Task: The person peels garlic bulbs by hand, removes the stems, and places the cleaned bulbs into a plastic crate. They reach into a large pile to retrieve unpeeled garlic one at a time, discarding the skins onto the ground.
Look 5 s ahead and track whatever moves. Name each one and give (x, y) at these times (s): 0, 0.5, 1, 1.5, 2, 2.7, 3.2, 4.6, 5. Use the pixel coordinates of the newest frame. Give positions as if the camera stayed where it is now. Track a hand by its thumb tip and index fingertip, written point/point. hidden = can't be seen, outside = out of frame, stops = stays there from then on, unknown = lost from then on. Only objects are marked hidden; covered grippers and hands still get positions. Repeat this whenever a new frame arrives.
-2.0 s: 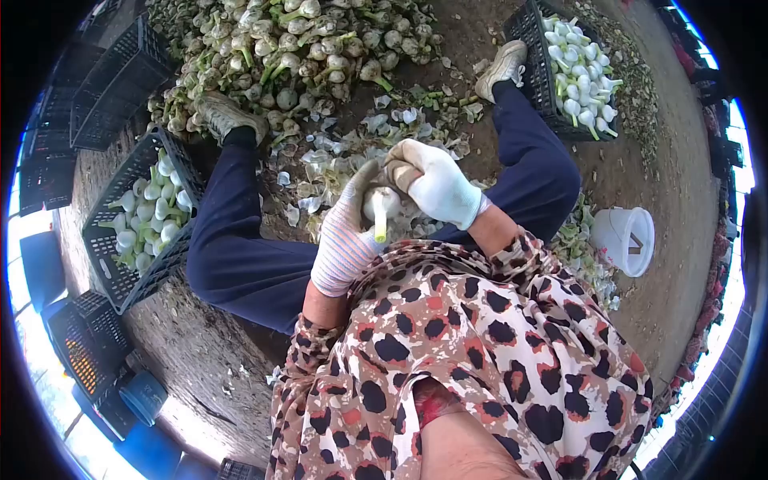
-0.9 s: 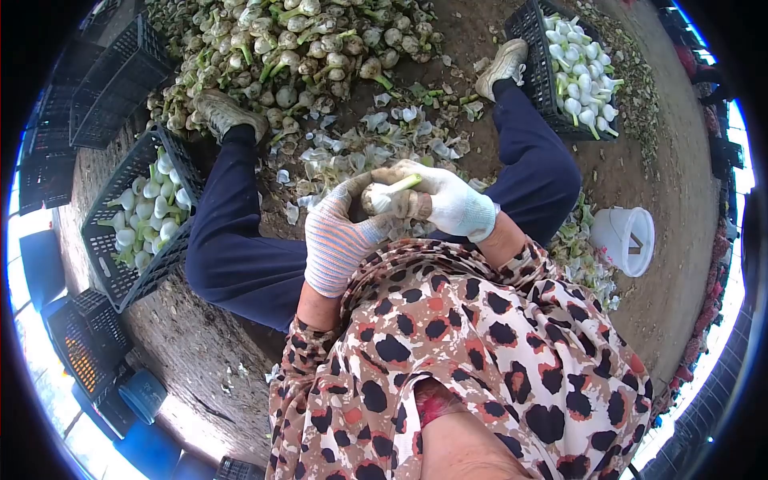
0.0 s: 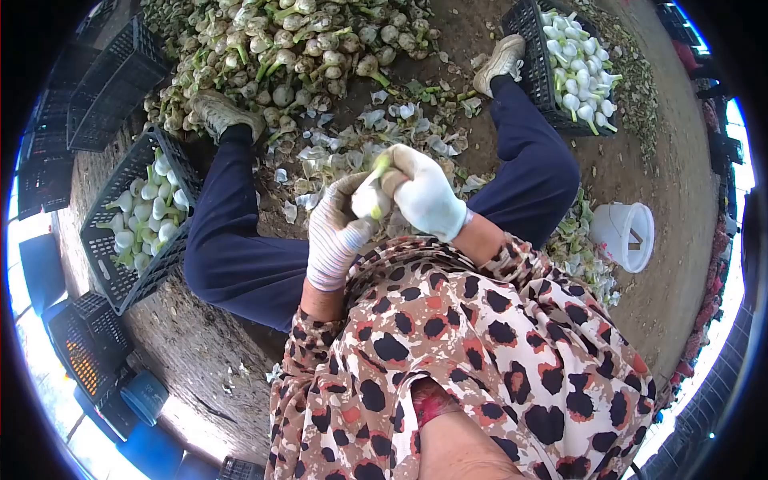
small garlic bulb with stem: (368, 200) (385, 195) (378, 182) (389, 171) (511, 109) hidden hidden hidden hidden
small garlic bulb with stem: hidden hidden hidden hidden hidden hidden (364, 144) (354, 222) (383, 209)
left hand: (374, 217)/(365, 173) (382, 213)/(369, 167) (363, 180)/(362, 173) (251, 175)/(277, 165) (323, 166)/(329, 158) (362, 166)/(357, 167) (369, 154)/(350, 131) (349, 253)/(345, 186) (376, 232)/(357, 178)
right hand: (383, 177)/(375, 177) (398, 174)/(383, 143) (391, 195)/(372, 163) (414, 178)/(388, 146) (534, 101)/(519, 95) (434, 39)/(428, 24) (383, 126)/(368, 125) (403, 189)/(388, 174) (406, 226)/(377, 179)

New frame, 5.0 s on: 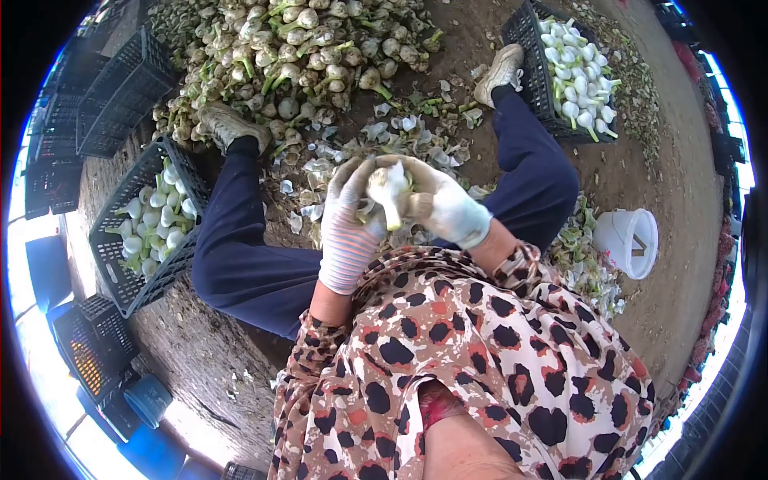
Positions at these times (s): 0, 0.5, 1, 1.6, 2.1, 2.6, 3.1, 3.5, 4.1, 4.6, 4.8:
small garlic bulb with stem: (388, 186) (383, 201) (388, 186) (384, 191) (365, 201) (378, 214) (389, 205) (372, 200) (371, 198) (366, 201) (393, 199)
left hand: (382, 206)/(366, 161) (348, 191)/(352, 184) (286, 183)/(289, 173) (350, 188)/(356, 184) (375, 222)/(367, 183) (399, 235)/(374, 188) (393, 225)/(375, 172) (366, 199)/(364, 174) (367, 199)/(363, 174) (364, 210)/(352, 167) (389, 217)/(362, 158)
right hand: (407, 197)/(382, 164) (396, 216)/(373, 180) (409, 187)/(383, 175) (404, 204)/(377, 195) (395, 221)/(388, 180) (404, 211)/(392, 197) (399, 210)/(393, 181) (401, 212)/(391, 188) (403, 209)/(397, 194) (416, 173)/(402, 154) (411, 196)/(395, 164)

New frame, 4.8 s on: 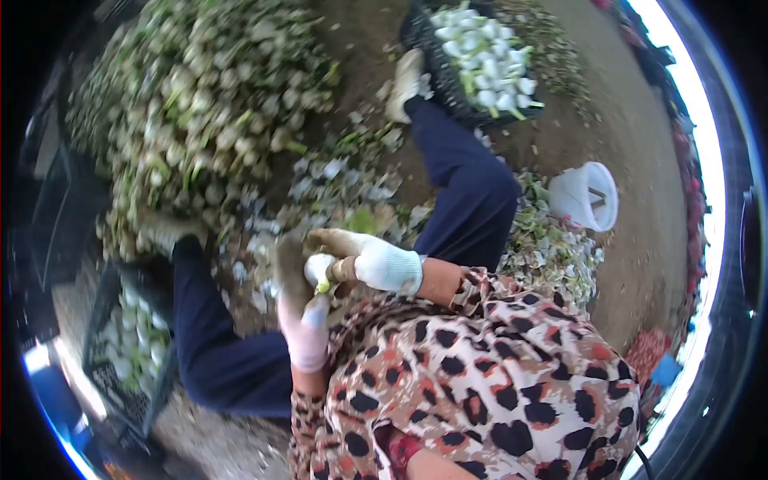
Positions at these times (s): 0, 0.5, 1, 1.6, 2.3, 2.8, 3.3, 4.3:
small garlic bulb with stem: (320, 270) (509, 54) hidden hidden hidden hidden hidden hidden
large garlic bulb with stem: hidden (306, 95) (304, 93) (296, 282) (271, 323) (249, 362) (258, 333) (291, 318)
left hand: (320, 290)/(281, 243) (317, 278)/(305, 256) (299, 259)/(298, 252) (333, 293)/(275, 246) (299, 324)/(257, 277) (272, 350)/(263, 285) (302, 319)/(258, 280) (298, 307)/(287, 295)
right hand: (334, 264)/(315, 232) (509, 55)/(496, 51) (324, 111)/(326, 107) (326, 226)/(314, 231) (296, 284)/(280, 271) (294, 295)/(275, 292) (288, 282)/(279, 273) (324, 301)/(286, 279)

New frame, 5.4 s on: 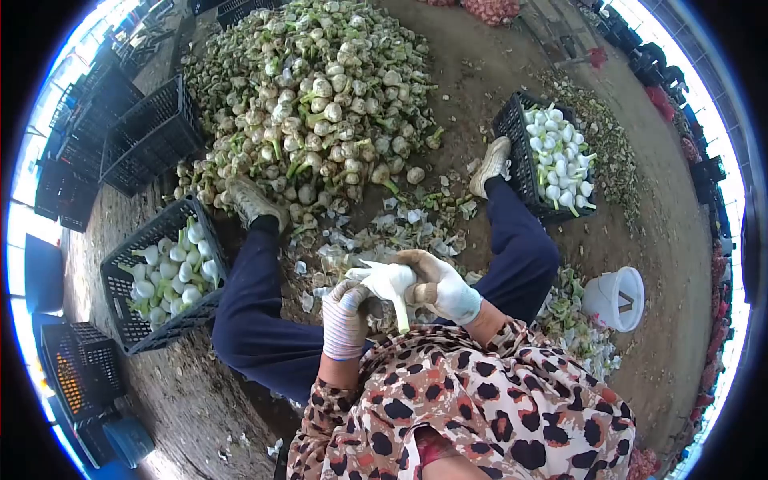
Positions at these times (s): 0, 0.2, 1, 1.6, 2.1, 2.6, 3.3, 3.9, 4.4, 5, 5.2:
large garlic bulb with stem: (392, 281) (386, 273) (402, 293) (385, 277) hidden hidden hidden hidden hidden hidden hidden
round garlic bulb with stem: (415, 175) (415, 175) (415, 175) (415, 175) (415, 175) (385, 211) (363, 284) (337, 310) (313, 351) (295, 323) (301, 314)
left hand: (365, 288)/(373, 286) (360, 289)/(364, 284) (305, 272)/(317, 269) (347, 278)/(355, 277) (332, 273)/(341, 274) (356, 264)/(359, 265) (384, 297)/(350, 263) (314, 303)/(346, 293) (336, 363)/(310, 299) (308, 318)/(292, 296) (274, 311)/(282, 307)
right hand: (412, 293)/(393, 258) (407, 280)/(386, 251) (418, 310)/(395, 306) (399, 286)/(374, 286) (387, 188)/(382, 175) (394, 219)/(390, 207) (372, 275)/(362, 269) (363, 292)/(351, 282) (363, 279)/(357, 253) (329, 320)/(305, 285) (331, 314)/(309, 289)

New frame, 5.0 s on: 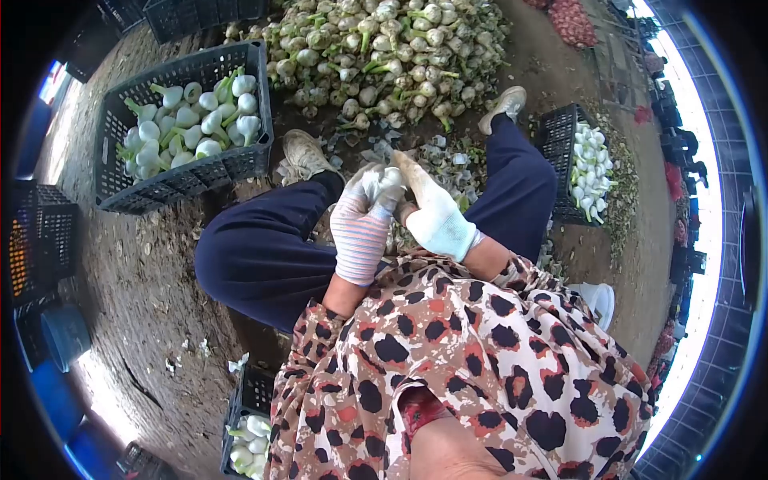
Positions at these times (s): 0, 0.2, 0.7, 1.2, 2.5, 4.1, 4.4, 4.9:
round garlic bulb with stem: (389, 186) (398, 180) (424, 195) (426, 162) hidden hidden hidden hidden
large garlic bulb with thick green stem: (442, 108) (442, 108) (442, 108) (442, 108) (428, 166) (451, 187) (449, 182) (438, 184)
left hand: (388, 191)/(372, 163) (340, 174)/(348, 173) (283, 169)/(315, 171) (351, 161)/(373, 179) (456, 180)/(417, 145) (485, 207)/(442, 142) (442, 189)/(437, 166) (409, 162)/(415, 162)
right hand: (406, 202)/(400, 154) (420, 194)/(391, 164) (439, 195)/(410, 186) (433, 167)/(413, 156) (458, 149)/(448, 148) (479, 154)/(446, 148) (469, 191)/(455, 155) (472, 193)/(449, 149)

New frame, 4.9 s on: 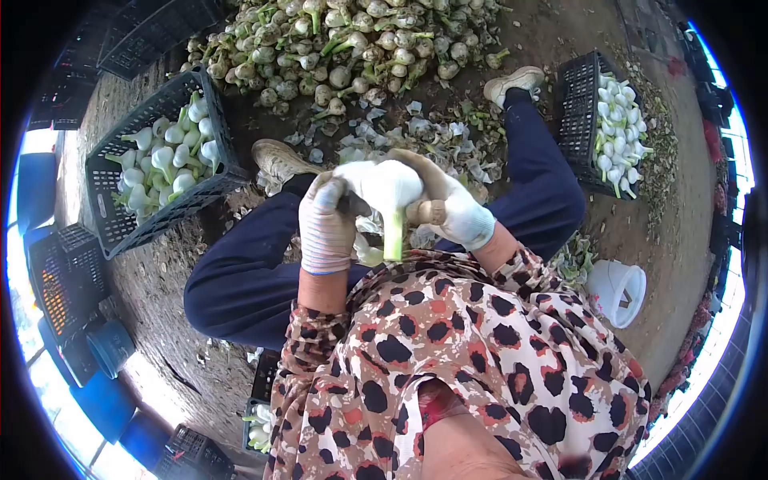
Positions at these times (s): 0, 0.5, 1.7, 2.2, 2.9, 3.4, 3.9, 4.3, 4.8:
large garlic bulb with thick green stem: (392, 187) (381, 181) (159, 129) (140, 149) stops
large garlic bulb with long stem: hidden hidden hidden (336, 97) (363, 156) (385, 178) (380, 175) (377, 173) (403, 191)
left hand: (340, 179)/(350, 175) (337, 179)/(348, 178) (326, 165)/(335, 165) (337, 171)/(330, 165) (387, 178)/(343, 133) (374, 182)/(391, 159) (398, 190)/(371, 148) (358, 160)/(370, 154) (419, 219)/(374, 142)
right hand: (414, 212)/(390, 152) (424, 182)/(387, 167) (239, 134)/(239, 99) (337, 105)/(333, 102) (375, 149)/(364, 133) (408, 159)/(389, 148) (406, 170)/(386, 160) (408, 164)/(396, 142) (408, 149)/(410, 125)

